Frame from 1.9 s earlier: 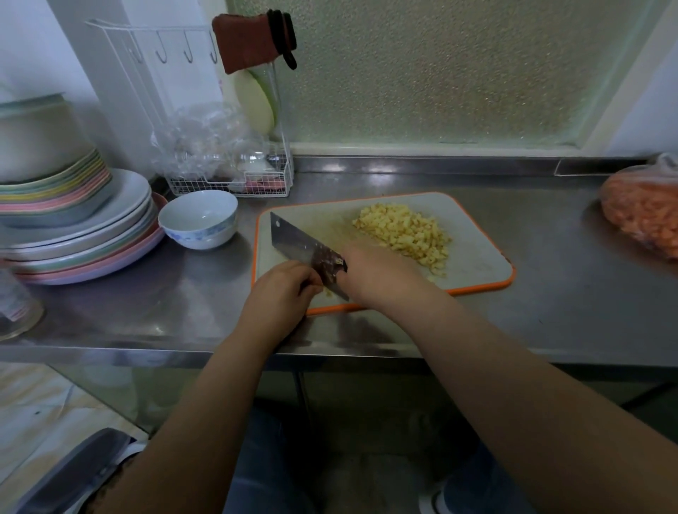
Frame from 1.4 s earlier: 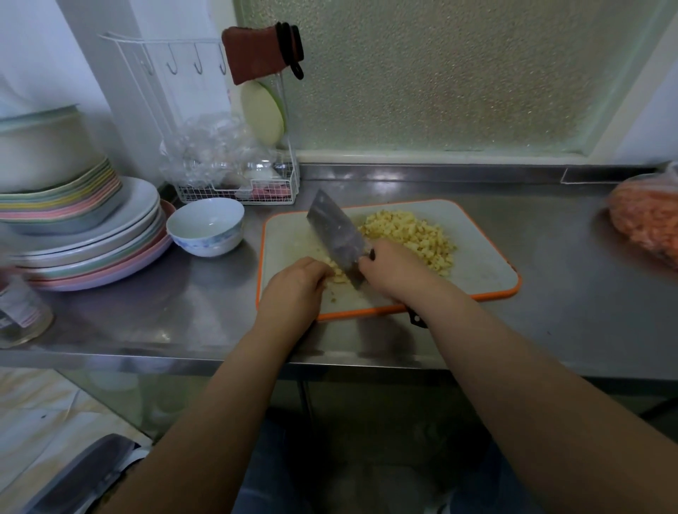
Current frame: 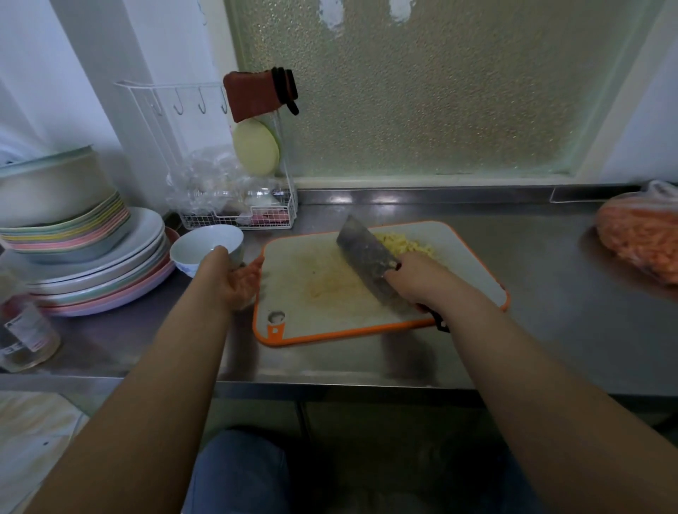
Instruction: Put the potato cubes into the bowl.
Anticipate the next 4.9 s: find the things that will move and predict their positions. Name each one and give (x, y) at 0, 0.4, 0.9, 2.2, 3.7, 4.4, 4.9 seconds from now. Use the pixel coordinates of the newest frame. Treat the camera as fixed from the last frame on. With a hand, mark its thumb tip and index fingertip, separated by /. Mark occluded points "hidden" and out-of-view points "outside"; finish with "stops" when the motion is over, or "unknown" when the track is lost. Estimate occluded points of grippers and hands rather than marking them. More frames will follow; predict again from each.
steel cleaver with black handle: (371, 259) (340, 277) (410, 243) (383, 265) (438, 259) (411, 240) (362, 243)
small white bowl with blue pattern: (206, 248) (206, 247) (297, 234) (309, 242) stops
pile of yellow potato cubes: (406, 247) (406, 247) (406, 247) (406, 247) (417, 257) (400, 247) (349, 231)
left hand: (233, 248)/(254, 260) (232, 262)/(245, 263) (295, 261)/(302, 264) (427, 292)/(459, 254) (396, 235)/(382, 228) (411, 239)/(409, 215) (362, 233)/(357, 229)
right hand: (390, 272)/(392, 280) (353, 287)/(364, 299) (425, 248)/(431, 268) (448, 289)/(465, 263) (454, 269)/(450, 281) (421, 234)/(413, 252) (375, 231)/(376, 250)

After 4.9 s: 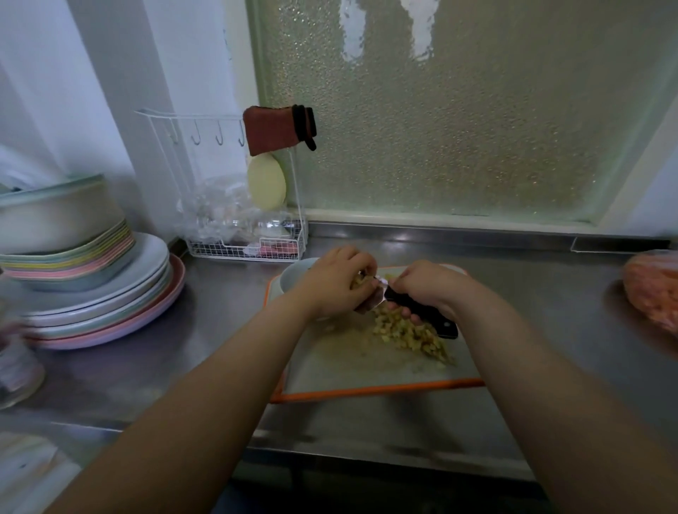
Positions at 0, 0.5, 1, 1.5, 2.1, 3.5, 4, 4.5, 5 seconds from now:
steel cleaver with black handle: (375, 291) (367, 283) (386, 263) (440, 270) (470, 291) (399, 282) (369, 290) (390, 265) (463, 290)
pile of yellow potato cubes: (362, 280) (416, 321) (416, 321) (416, 321) (416, 321) (334, 271) (409, 322) stops
left hand: (375, 280)/(369, 273) (328, 260)/(324, 260) (321, 267)/(321, 266) (321, 265)/(336, 263) (398, 298)/(382, 287) (402, 285)/(396, 272) (347, 268)/(342, 264) (314, 262)/(311, 271) (378, 254)/(373, 249)
right hand: (389, 280)/(389, 300) (396, 271)/(396, 292) (423, 263)/(420, 284) (482, 278)/(471, 297) (498, 300)/(494, 298) (409, 273)/(398, 275) (391, 272)/(381, 275) (430, 255)/(419, 254) (497, 297)/(491, 296)

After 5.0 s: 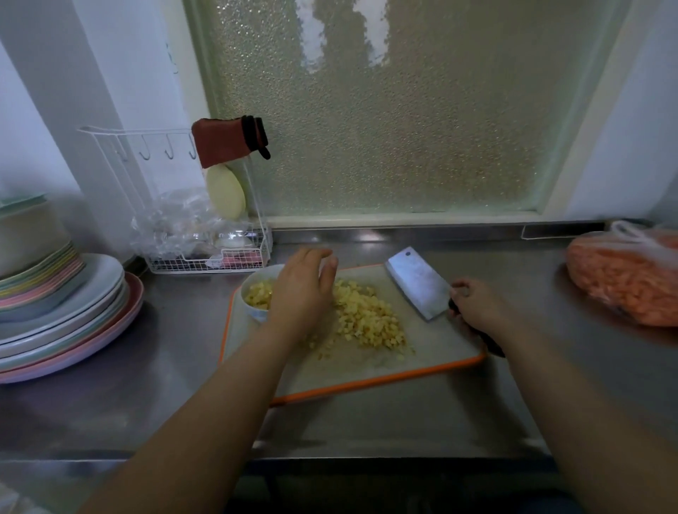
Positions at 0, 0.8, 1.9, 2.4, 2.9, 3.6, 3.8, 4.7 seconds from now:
steel cleaver with black handle: (421, 284) (391, 304) (361, 294) (338, 289) (396, 272) (368, 304) (379, 294) (383, 297)
pile of yellow potato cubes: (367, 316) (370, 317) (352, 327) (353, 332) stops
left hand: (332, 256)/(330, 252) (346, 255)/(348, 279) (354, 281)/(351, 276) (290, 267)/(289, 269) (307, 269)/(302, 274) (300, 311)/(301, 310) (302, 322)/(297, 299) (297, 313)/(296, 301)
right hand: (451, 288)/(446, 288) (421, 306)/(405, 299) (370, 278)/(359, 280) (371, 278)/(360, 279) (423, 282)/(421, 280) (417, 302)/(403, 295) (430, 294)/(417, 285) (431, 306)/(422, 297)

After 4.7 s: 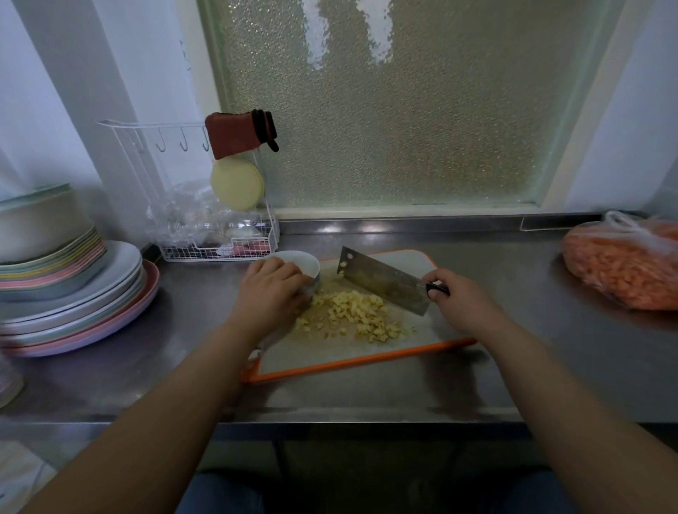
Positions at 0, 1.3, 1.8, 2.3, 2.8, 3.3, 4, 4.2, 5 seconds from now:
steel cleaver with black handle: (386, 281) (362, 286) (359, 294) (418, 278) (394, 305) (389, 301) (330, 259) (341, 253) (330, 247)
pile of yellow potato cubes: (358, 316) (357, 316) (362, 319) (368, 316) (379, 318) (377, 277) (353, 317) stops
left hand: (305, 294)/(304, 284) (304, 316)/(302, 313) (306, 311)/(311, 304) (349, 304)/(328, 292) (379, 293)/(369, 276) (395, 275)/(387, 265) (308, 246)/(305, 248) (303, 246)/(292, 259) (287, 257)/(295, 232)
right hand: (431, 288)/(423, 280) (418, 290)/(404, 287) (410, 292)/(400, 291) (456, 288)/(450, 276) (409, 318)/(409, 314) (399, 291)/(396, 301) (345, 261)/(342, 271) (363, 255)/(362, 267) (353, 248)/(351, 240)

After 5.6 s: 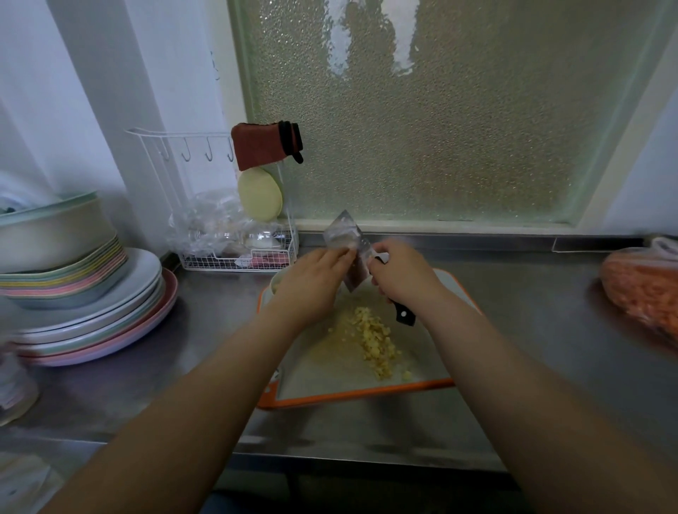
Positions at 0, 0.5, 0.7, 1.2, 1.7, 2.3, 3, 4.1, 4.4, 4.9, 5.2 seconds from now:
steel cleaver with black handle: (351, 248) (399, 264) (414, 298) (415, 309) (393, 349) (370, 341) (393, 331) (401, 299) (400, 274) (442, 302) (409, 313)
pile of yellow potato cubes: (375, 340) (375, 340) (375, 340) (375, 340) (369, 322) (372, 321) (313, 296) stops
left hand: (338, 285)/(349, 246) (305, 260)/(320, 259) (317, 273)/(330, 264) (330, 278)/(343, 282) (318, 272)/(333, 277) (293, 276)/(312, 281) (328, 315)/(337, 327) (342, 259)/(386, 269) (351, 262)/(399, 287) (356, 315)/(358, 327) (358, 304)/(358, 317)
right hand: (370, 255)/(368, 248) (422, 272)/(420, 263) (440, 304)/(438, 294) (470, 308)/(461, 301) (439, 327)/(429, 324) (415, 323)/(407, 319) (430, 329)/(432, 325) (445, 319)/(442, 329) (435, 293)/(430, 306) (467, 315)/(468, 307) (436, 323)/(431, 322)

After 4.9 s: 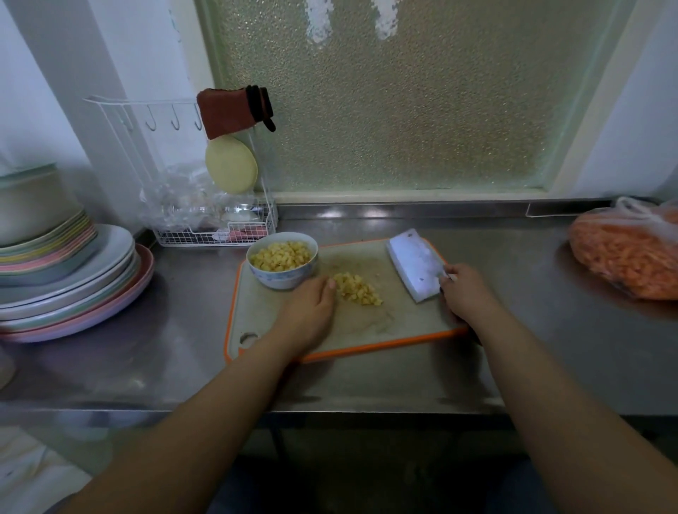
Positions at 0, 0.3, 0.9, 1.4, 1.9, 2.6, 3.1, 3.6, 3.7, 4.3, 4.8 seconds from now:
steel cleaver with black handle: (416, 266) (385, 277) (363, 307) (328, 244) (325, 232) (375, 256) (389, 288) (356, 301) (355, 300) (340, 247) (346, 235)
left hand: (331, 280)/(335, 292) (335, 270)/(336, 284) (360, 265)/(356, 269) (320, 215)/(318, 218) (294, 221)/(288, 230) (304, 206)/(292, 228) (334, 300)/(330, 295) (333, 308)/(337, 286) (334, 306)/(340, 290) (323, 248)/(328, 251) (288, 247)/(292, 247)
right hand: (440, 276)/(441, 269) (410, 285)/(406, 285) (373, 296)/(366, 305) (334, 241)/(326, 245) (345, 235)/(343, 235) (394, 259)/(398, 273) (411, 296)/(409, 293) (377, 310)/(372, 303) (377, 312)/(372, 303) (359, 254)/(354, 258) (366, 241)/(368, 235)

